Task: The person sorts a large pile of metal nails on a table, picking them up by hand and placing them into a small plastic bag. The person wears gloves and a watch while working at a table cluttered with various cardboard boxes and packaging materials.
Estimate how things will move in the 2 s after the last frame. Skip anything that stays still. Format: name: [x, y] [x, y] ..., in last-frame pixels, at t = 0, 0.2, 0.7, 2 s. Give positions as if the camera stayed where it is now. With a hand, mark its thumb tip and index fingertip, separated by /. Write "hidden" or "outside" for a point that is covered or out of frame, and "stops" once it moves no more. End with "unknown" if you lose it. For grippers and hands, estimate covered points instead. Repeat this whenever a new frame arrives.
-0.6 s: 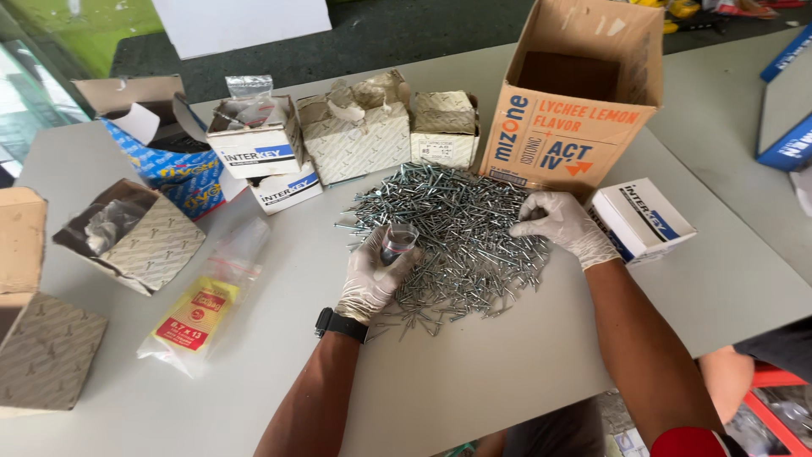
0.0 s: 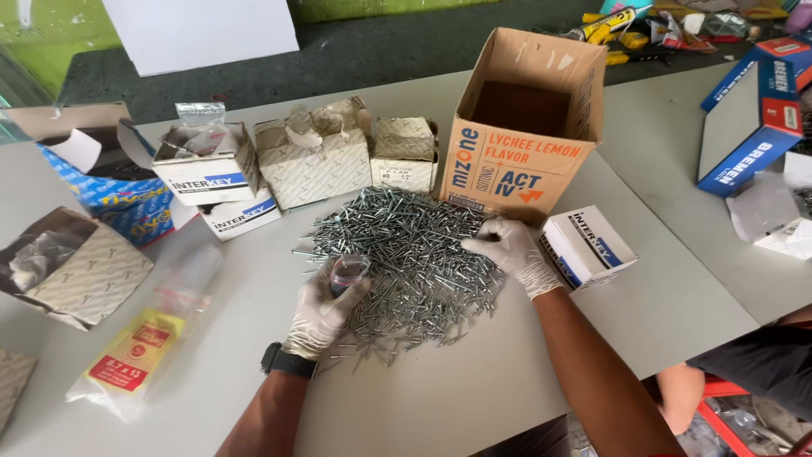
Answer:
right hand: [463, 247]/[476, 245] [465, 245]/[477, 245] [473, 257]/[471, 249] [476, 273]/[471, 272]

